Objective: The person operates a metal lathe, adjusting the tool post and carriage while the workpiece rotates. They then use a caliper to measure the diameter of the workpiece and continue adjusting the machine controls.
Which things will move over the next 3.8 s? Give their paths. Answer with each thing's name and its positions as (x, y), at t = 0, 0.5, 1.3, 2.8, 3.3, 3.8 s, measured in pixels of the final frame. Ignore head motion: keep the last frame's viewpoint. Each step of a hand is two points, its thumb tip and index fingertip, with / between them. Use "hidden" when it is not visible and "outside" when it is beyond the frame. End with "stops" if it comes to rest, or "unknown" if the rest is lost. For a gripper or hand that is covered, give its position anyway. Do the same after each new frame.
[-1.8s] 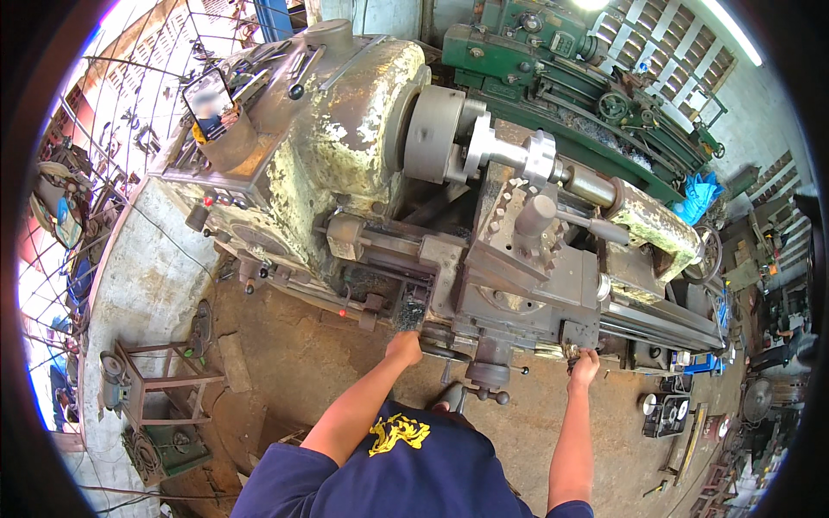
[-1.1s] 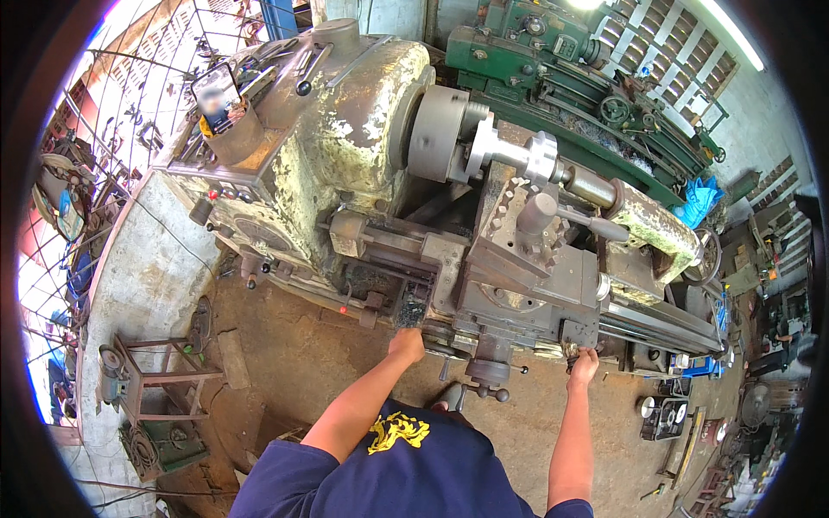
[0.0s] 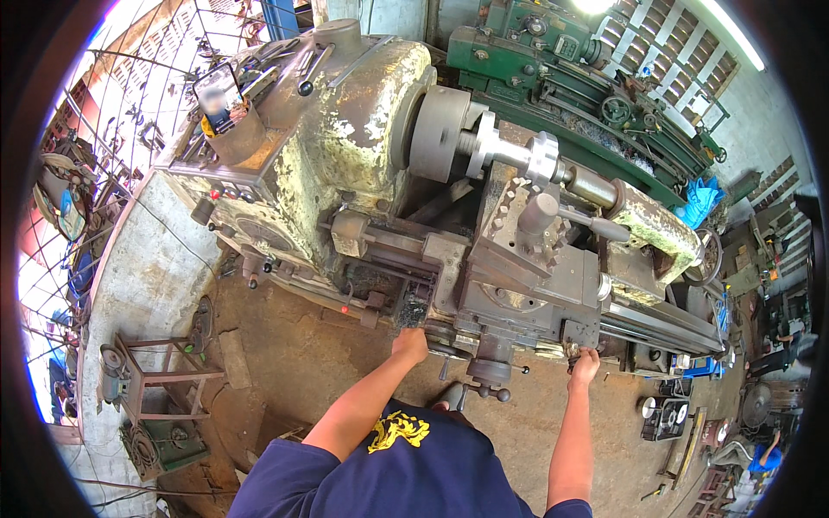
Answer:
right hand: (583, 352)/(580, 350) (583, 351)/(580, 350) (583, 350)/(579, 350) (584, 352)/(581, 350) (584, 352)/(582, 350) (579, 372)/(572, 370)

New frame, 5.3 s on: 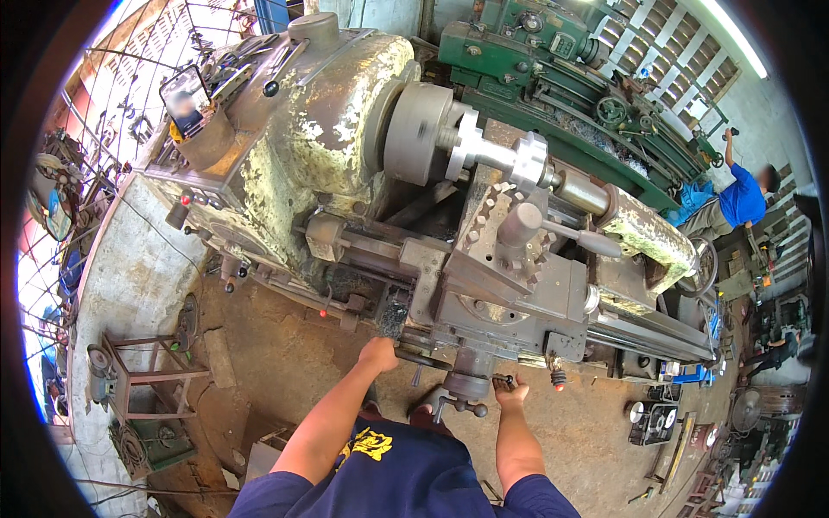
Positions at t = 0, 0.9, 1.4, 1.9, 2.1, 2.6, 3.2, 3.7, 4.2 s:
red-tipped feed lever: (558, 377) (561, 360) stops
left hand: (392, 359)/(388, 348) (390, 359)/(392, 345) (390, 358)/(393, 345) (391, 357)/(394, 344) (391, 358)/(393, 345) (393, 357)/(393, 344) (392, 359)/(392, 345) (409, 382)/(403, 378) (439, 385)/(438, 390)
right hand: (517, 375)/(507, 377) (557, 346)/(562, 351) (560, 346)/(564, 349) (560, 346)/(564, 349) (559, 347)/(564, 349) (560, 346)/(564, 350) (559, 346)/(563, 350) (558, 347)/(563, 349) (554, 353)/(558, 355)

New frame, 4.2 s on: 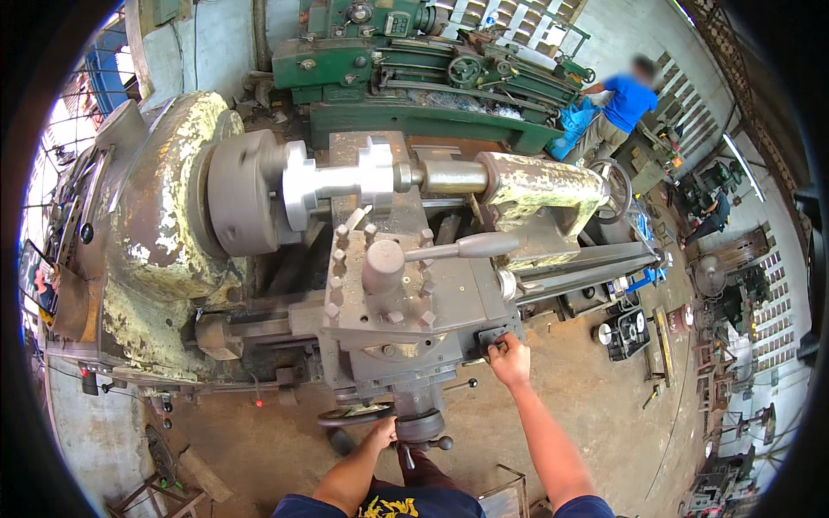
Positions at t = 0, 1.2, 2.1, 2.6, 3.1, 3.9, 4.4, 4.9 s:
steel vernier caliper: (133, 168) (133, 168) (133, 168) (133, 168) (146, 136) (295, 323) (653, 314) (393, 378)
red-tipped feed lever: (504, 352) (496, 356) (493, 357) (496, 359) (497, 378) stops
left hand: (401, 414)/(403, 420) (315, 430)/(326, 437) (263, 392)/(259, 389) (176, 281)/(170, 283) (142, 164)/(137, 157) (343, 426)/(327, 398) (235, 411)/(233, 394) (150, 383)/(180, 331)
right hand: (493, 347)/(499, 345) (485, 347)/(490, 345) (486, 346)/(492, 341) (491, 348)/(496, 345) (514, 353)/(515, 349) (283, 373)/(272, 371) (562, 311)/(551, 305) (368, 448)/(357, 450)

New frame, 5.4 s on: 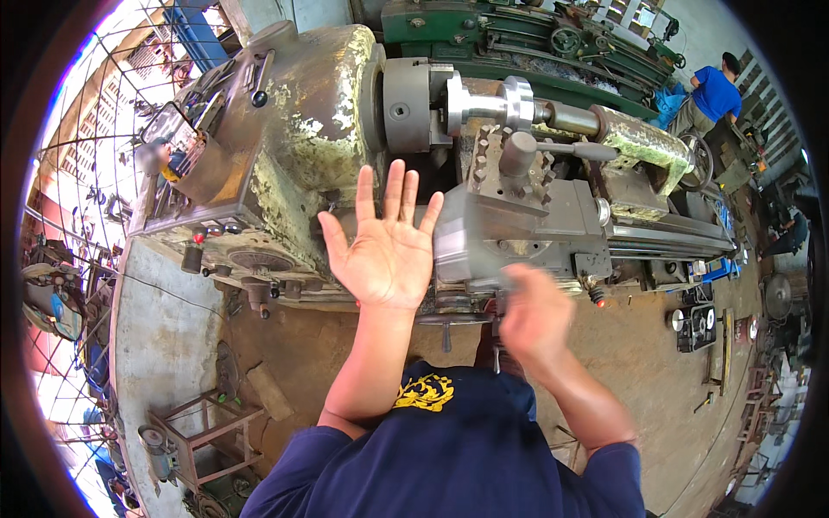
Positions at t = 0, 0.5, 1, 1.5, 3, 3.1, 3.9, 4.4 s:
steel vernier caliper: (486, 278) (510, 282) (524, 304) (497, 351) (579, 96) (577, 89) (540, 89) (536, 86)
left hand: (317, 216)/(366, 164) (427, 245)/(443, 240) (432, 300)/(445, 298) (375, 395)/(376, 387) (550, 82)/(538, 61) (548, 78)/(538, 58) (493, 77)/(491, 72) (494, 76)/(492, 72)
right hand: (519, 290)/(520, 272) (512, 311)/(501, 304) (542, 324)/(545, 297) (535, 431)/(533, 434) (569, 91)/(576, 70) (568, 87)/(574, 67) (544, 88)/(544, 73) (541, 87)/(541, 72)

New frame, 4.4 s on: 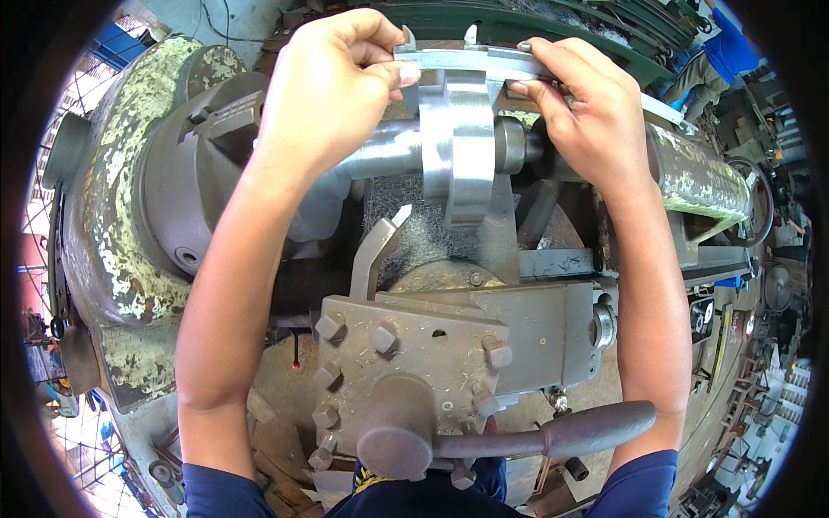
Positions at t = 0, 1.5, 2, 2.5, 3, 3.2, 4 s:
left hand: (403, 67)/(398, 55) (404, 70)/(399, 57) (398, 60)/(393, 37) (398, 60)/(392, 35) (399, 60)/(392, 35) (400, 60)/(395, 38) (402, 73)/(398, 61)

